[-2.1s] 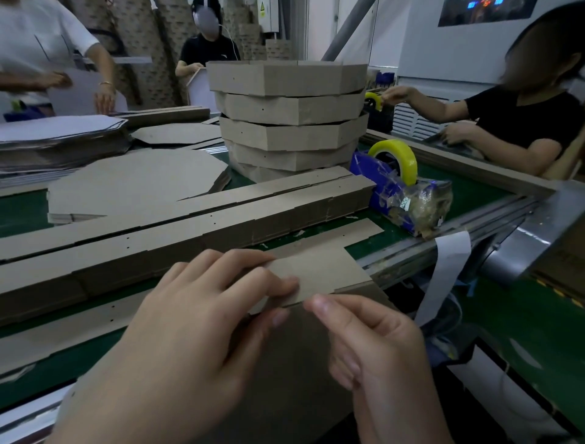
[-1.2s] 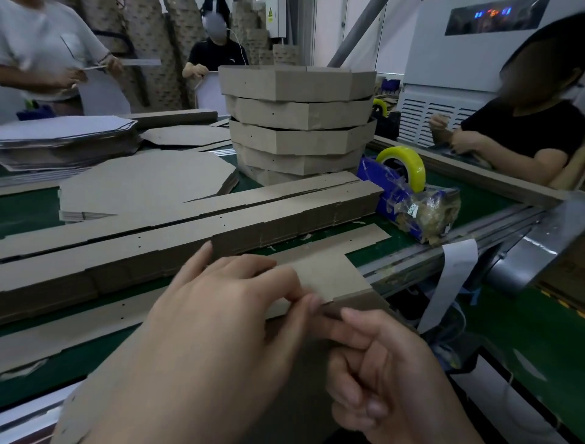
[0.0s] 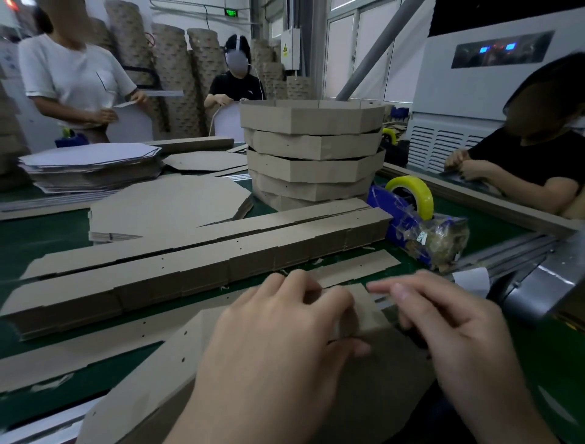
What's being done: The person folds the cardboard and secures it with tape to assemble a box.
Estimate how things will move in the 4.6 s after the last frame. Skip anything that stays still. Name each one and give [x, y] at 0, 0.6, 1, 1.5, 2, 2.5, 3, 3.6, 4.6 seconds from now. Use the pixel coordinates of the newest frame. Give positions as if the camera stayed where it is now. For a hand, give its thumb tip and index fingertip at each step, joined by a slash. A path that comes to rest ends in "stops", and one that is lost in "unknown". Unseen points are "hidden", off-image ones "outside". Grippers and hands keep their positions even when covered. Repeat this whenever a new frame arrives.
octagonal cardboard box: [352, 398] [313, 390] [314, 403] [299, 385] [301, 385] [295, 384] [297, 379] [295, 385] [302, 394]
piece of clear tape: hidden hidden hidden hidden hidden [448, 218] [465, 246] [418, 243] [329, 329]
left hand: [386, 329]/[361, 301] [317, 354]/[309, 306] [319, 341]/[326, 314] [318, 327]/[316, 320] [317, 319]/[317, 314] [317, 318]/[318, 310] [315, 319]/[316, 309] [320, 331]/[315, 320] [311, 331]/[321, 316]
right hand: [391, 278]/[363, 291] [360, 283]/[343, 284] [313, 301]/[298, 304] [339, 285]/[335, 304] [455, 202]/[454, 208] [448, 208]/[447, 210] [471, 238]/[473, 243] [415, 254]/[418, 262] [334, 342]/[319, 361]

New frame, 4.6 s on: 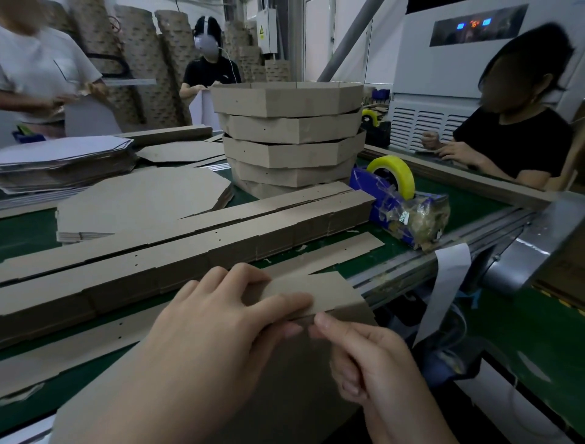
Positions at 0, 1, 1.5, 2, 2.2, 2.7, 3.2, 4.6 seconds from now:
octagonal cardboard box: [283, 385] [289, 370] [270, 377] [248, 380] [232, 388] [156, 382] [94, 395] outside
creased cardboard side strip: hidden hidden hidden hidden hidden [122, 250] [151, 253] hidden
left hand: [290, 320]/[302, 303] [299, 311]/[270, 317] [266, 342]/[259, 305] [230, 350]/[231, 284] [229, 319]/[227, 270] [142, 302]/[159, 252] [78, 321]/[110, 259] unknown
right hand: [314, 329]/[301, 350] [346, 289]/[335, 309] [323, 278]/[307, 265] [317, 264]/[337, 314] [279, 268]/[300, 315] [178, 208]/[182, 213] [119, 250]/[128, 230] [120, 22]/outside

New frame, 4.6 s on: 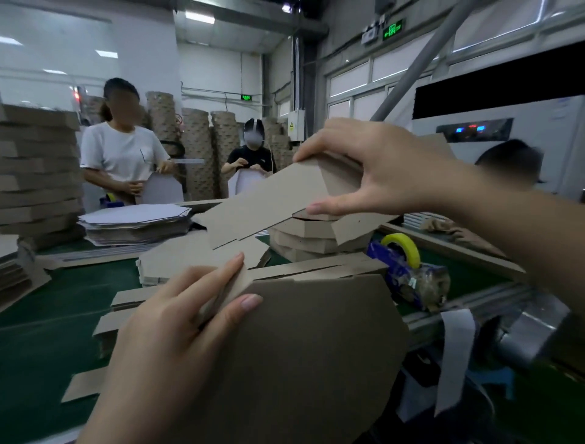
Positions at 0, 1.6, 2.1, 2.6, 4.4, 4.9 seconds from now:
octagonal cardboard box: [292, 357] [324, 374] [317, 376] [317, 374] [326, 378] [327, 372]
creased cardboard side strip: [324, 179] [359, 297] [347, 298] [338, 292] [354, 304] [354, 300]
left hand: [252, 305]/[248, 252] [279, 344]/[270, 307] [271, 357]/[262, 314] [283, 335]/[287, 304] [312, 343]/[321, 321] unknown
right hand: [307, 202]/[294, 157] [377, 308]/[353, 283] [367, 310]/[345, 285] [359, 314]/[334, 289] [428, 262]/[430, 267] [450, 264]/[455, 264]

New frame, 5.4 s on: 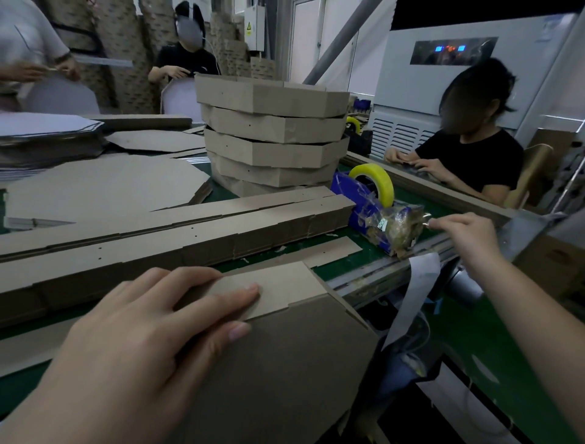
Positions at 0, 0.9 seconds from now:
octagonal cardboard box: [261, 375] [247, 380]
piece of clear tape: [426, 221] [259, 317]
left hand: [240, 317]/[253, 293] [242, 327]/[247, 315]
right hand: [427, 220]/[428, 221] [260, 334]/[251, 348]

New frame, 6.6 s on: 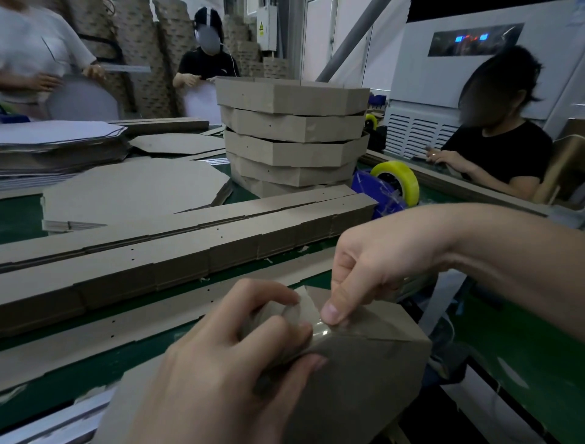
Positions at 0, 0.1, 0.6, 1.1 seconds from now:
octagonal cardboard box: [329, 389] [324, 384] [326, 381] [327, 372]
creased cardboard side strip: [366, 320] [361, 320] [357, 308] [358, 302]
piece of clear tape: [318, 329] [306, 322] [304, 315] [306, 309]
left hand: [332, 351]/[310, 350] [319, 348]/[295, 349] [319, 342]/[278, 338] [323, 343]/[281, 339]
right hand: [315, 323]/[361, 328] [317, 319]/[375, 318] [417, 176]/[422, 186] [425, 200]/[432, 202]

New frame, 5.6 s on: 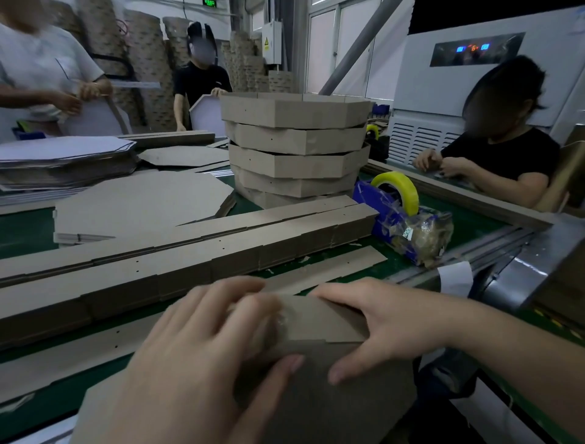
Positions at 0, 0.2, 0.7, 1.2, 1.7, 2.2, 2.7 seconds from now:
octagonal cardboard box: [311, 398] [318, 411] [306, 384] [304, 400] [289, 398] [303, 408] [302, 402]
creased cardboard side strip: [320, 320] [331, 336] [292, 294] [290, 326] [296, 314] [289, 319] [308, 327]
left hand: [306, 361]/[287, 318] [334, 372]/[321, 342] [266, 355]/[276, 298] [301, 352]/[306, 325] [276, 351]/[286, 297] [298, 362]/[315, 333] [302, 356]/[313, 329]
right hand: [324, 375]/[293, 314] [313, 384]/[287, 318] [354, 316]/[324, 261] [300, 354]/[277, 316] [316, 301]/[302, 294] [309, 319]/[294, 305] [323, 306]/[311, 312]

